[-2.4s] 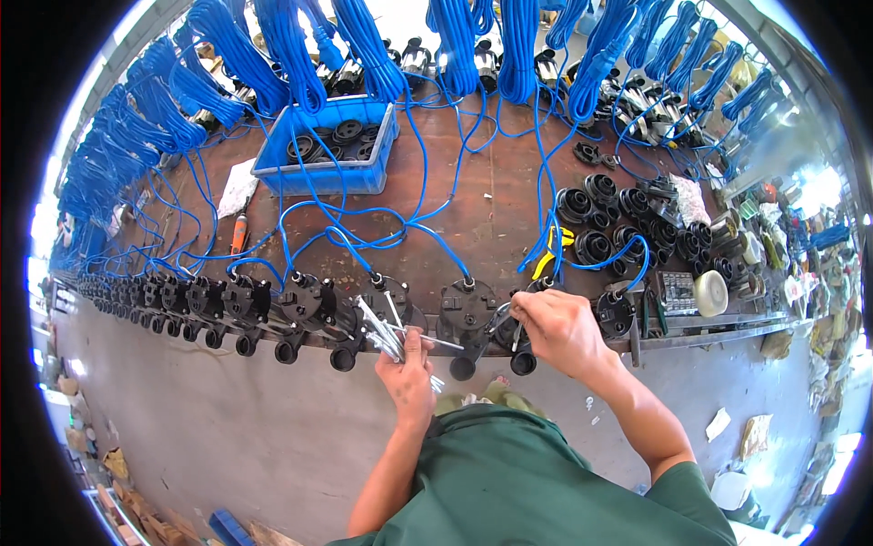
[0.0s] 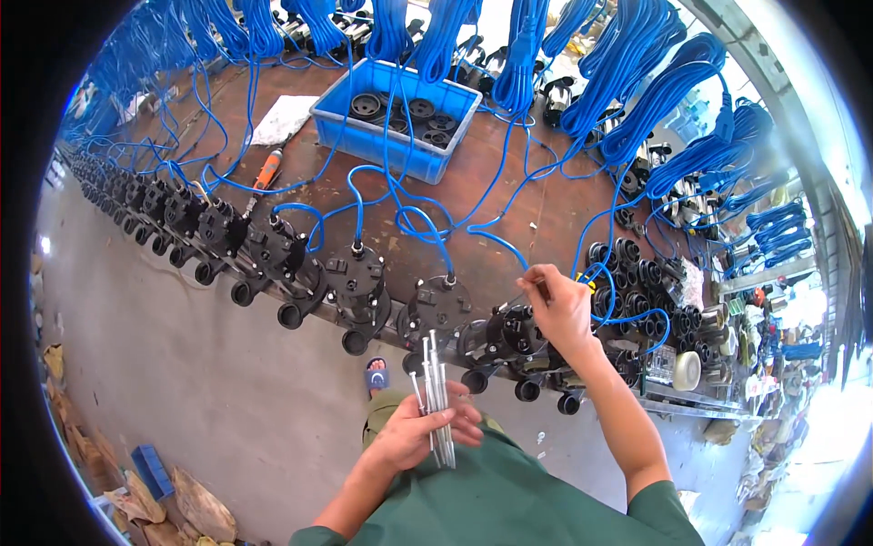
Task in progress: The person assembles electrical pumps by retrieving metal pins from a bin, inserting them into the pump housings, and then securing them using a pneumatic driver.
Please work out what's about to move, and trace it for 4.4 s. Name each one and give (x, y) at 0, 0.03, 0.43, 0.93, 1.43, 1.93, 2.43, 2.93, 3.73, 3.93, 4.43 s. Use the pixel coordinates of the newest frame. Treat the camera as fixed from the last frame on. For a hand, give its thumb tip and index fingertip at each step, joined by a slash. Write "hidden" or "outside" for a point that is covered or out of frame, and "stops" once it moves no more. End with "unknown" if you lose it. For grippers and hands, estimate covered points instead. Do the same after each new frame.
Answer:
bunch of long metal pins: (436, 399) (438, 399) (468, 409) (503, 400) (512, 393) (548, 376) (526, 368) (550, 378) (572, 399) (572, 405) (530, 397)
long metal pin: hidden hidden hidden hidden hidden hidden (644, 334) (608, 323) hidden hidden hidden
left hand: (450, 412)/(464, 390) (451, 412)/(465, 390) (477, 425)/(495, 407) (509, 395)/(515, 401) (520, 389)/(522, 390) (568, 376)/(564, 377) (544, 362)/(537, 358) (555, 366)/(557, 362) (584, 409)/(584, 386) (586, 418)/(589, 397) (537, 398)/(546, 384)
right hand: (525, 283)/(534, 278) (521, 284)/(530, 278) (482, 399)/(500, 335) (629, 374)/(632, 370) (599, 374)/(609, 364) (581, 410)/(576, 395) (626, 363)/(627, 355) (606, 324)/(606, 323) (599, 391)/(610, 336) (582, 415)/(583, 339) (596, 311)/(613, 284)

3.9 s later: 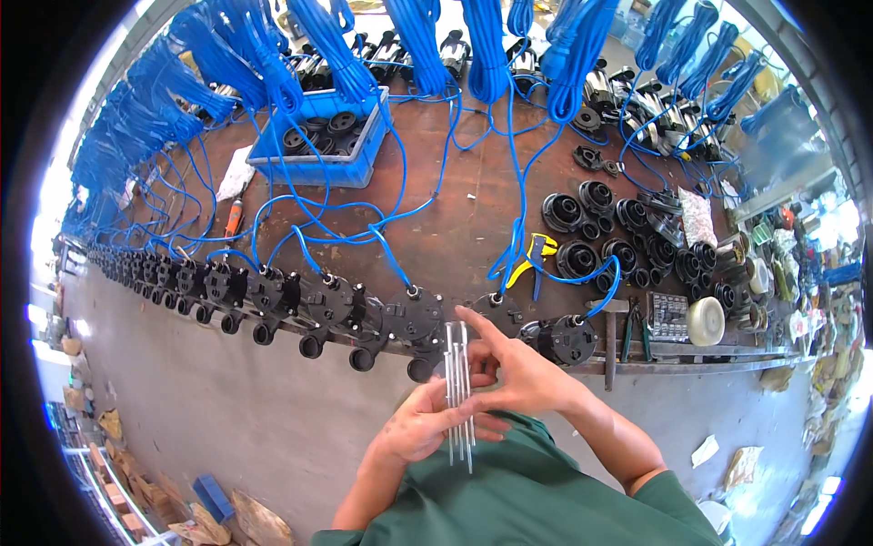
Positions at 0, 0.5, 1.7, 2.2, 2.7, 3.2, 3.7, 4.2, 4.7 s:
bunch of long metal pins: (458, 392) (420, 383) (551, 394) (630, 295) (589, 299) (582, 316) hidden hidden hidden
long metal pin: hidden hidden hidden (531, 377) (522, 364) (548, 358) (579, 355) (523, 312) (533, 316)
long metal pin: hidden hidden hidden hidden hidden hidden (632, 355) (599, 361) (589, 360)
left hand: (471, 407)/(491, 380) (425, 384)/(440, 368) (545, 405)/(557, 399) (482, 361)/(522, 397) (501, 340)/(519, 378) (564, 358)/(560, 354) (589, 374)/(592, 360) (534, 318)/(535, 312) (535, 317)/(536, 310)
right hand: (468, 404)/(461, 314) (487, 276)/(495, 239) (564, 418)/(557, 407) (614, 315)/(616, 307) (587, 320)/(593, 313) (590, 324)/(591, 318) (626, 364)/(629, 356) (598, 359)/(598, 353) (593, 373)/(601, 351)

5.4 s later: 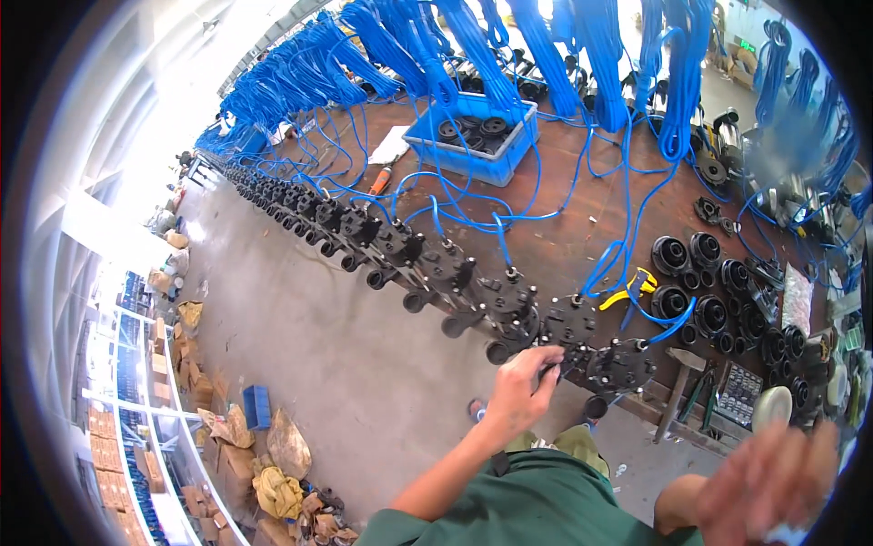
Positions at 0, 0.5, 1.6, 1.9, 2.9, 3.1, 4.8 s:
orange pneumatic driver with hose: (381, 180) (381, 180) (382, 174) (288, 109) (262, 297) (300, 307) (301, 271)
left hand: (553, 370)/(558, 350) (352, 373)/(356, 368) (290, 257)/(294, 258) (274, 227)/(276, 221) (271, 289)/(274, 262) (297, 303)/(301, 291) (297, 280)/(298, 269)
right hand: (744, 497)/(762, 469) (177, 447)/(145, 409) (393, 165)/(393, 163) (300, 105)/(296, 93) (265, 289)/(281, 281) (293, 319)/(312, 318) (359, 415)/(396, 401)

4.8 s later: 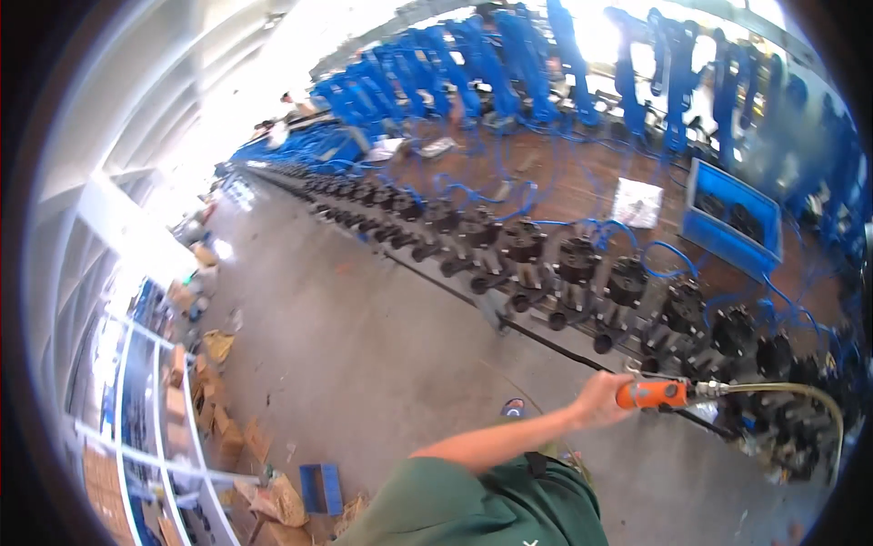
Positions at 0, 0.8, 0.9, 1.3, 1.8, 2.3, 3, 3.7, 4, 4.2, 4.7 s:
orange pneumatic driver with hose: (649, 394) (752, 381) (746, 354) (723, 296) (693, 298) (700, 285) (685, 288) (730, 290) (739, 291) (752, 291) (728, 273)
left hand: (629, 407)/(626, 390) (638, 356)/(638, 350) (637, 353)/(636, 347) (612, 333)/(584, 322) (633, 353)/(627, 338) (638, 350)/(635, 344) (634, 351)/(634, 344) (667, 241)/(662, 240) (657, 320)/(660, 324) (658, 331)/(661, 336) (656, 335)/(659, 339)
right hand: (751, 522)/(774, 492) (748, 371)/(758, 347) (740, 347)/(746, 325) (702, 295)/(704, 280) (665, 299)/(662, 287) (671, 286)/(672, 275) (661, 288)/(660, 279) (699, 285)/(704, 272) (708, 291)/(722, 279) (730, 292)/(746, 292) (710, 272)/(721, 268)

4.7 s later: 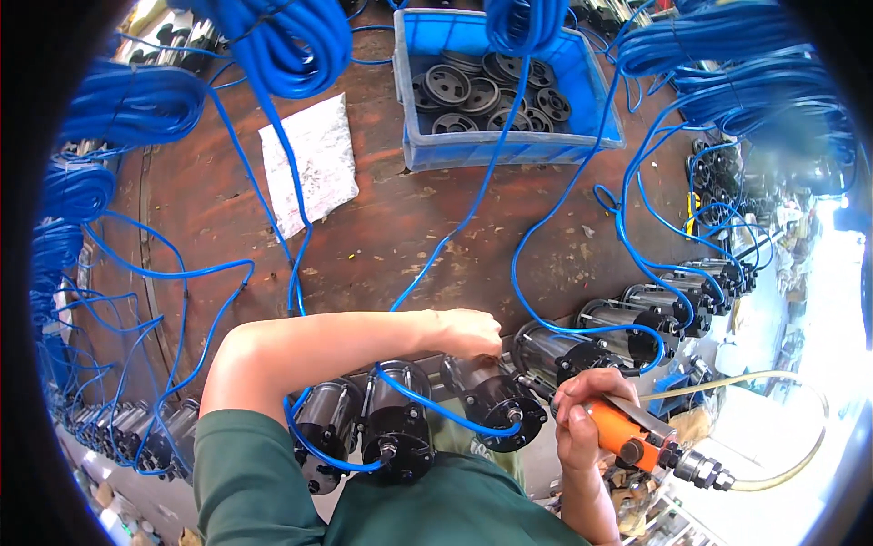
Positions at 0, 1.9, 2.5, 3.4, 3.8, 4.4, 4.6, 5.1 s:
orange pneumatic driver with hose: (622, 433) (533, 460) (650, 490) (624, 457) (607, 441) (602, 480) (549, 473) (537, 422)
left hand: (478, 360)/(484, 358) (441, 368)/(442, 359) (489, 473)/(489, 466) (501, 365)/(507, 362) (522, 383)/(507, 381) (513, 368)/(442, 376) (512, 367)/(443, 378) (516, 382)/(454, 361)
right hand: (577, 410)/(599, 380) (481, 437)/(473, 422) (560, 492)/(567, 475) (582, 454)/(588, 432) (561, 441)/(558, 433) (545, 477)/(534, 467) (496, 469)/(485, 471) (485, 419)/(474, 410)

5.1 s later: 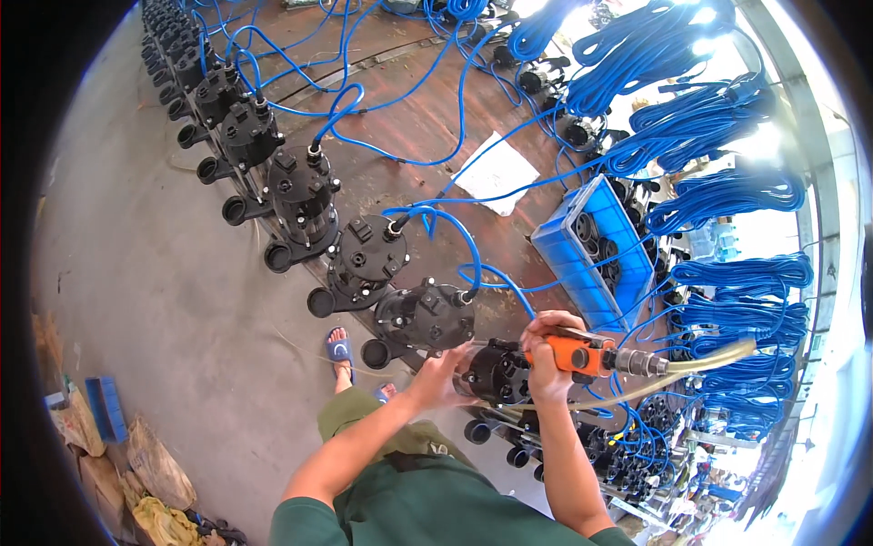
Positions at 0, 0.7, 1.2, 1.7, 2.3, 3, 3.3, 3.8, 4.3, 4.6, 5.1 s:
orange pneumatic driver with hose: (574, 352) (566, 337) (534, 386) (582, 368) (604, 409) (581, 429) (571, 424) (646, 493) (646, 461) (648, 449) (631, 441)
left hand: (475, 401)/(469, 339) (477, 397)/(470, 341) (481, 394)/(464, 338) (457, 397)/(451, 377) (468, 396)/(468, 387) (474, 405)/(474, 399) (469, 406)/(467, 401) (531, 369)/(530, 369) (516, 399)/(518, 401) stops
right hand: (537, 338)/(549, 319) (531, 323)/(541, 302) (498, 380)/(507, 353) (562, 361)/(571, 350) (582, 399)/(607, 378) (555, 426)/(564, 409) (551, 423)/(558, 408) (631, 470)/(645, 461) (628, 440)/(636, 440) (629, 428)/(636, 429) (612, 416)/(619, 413)

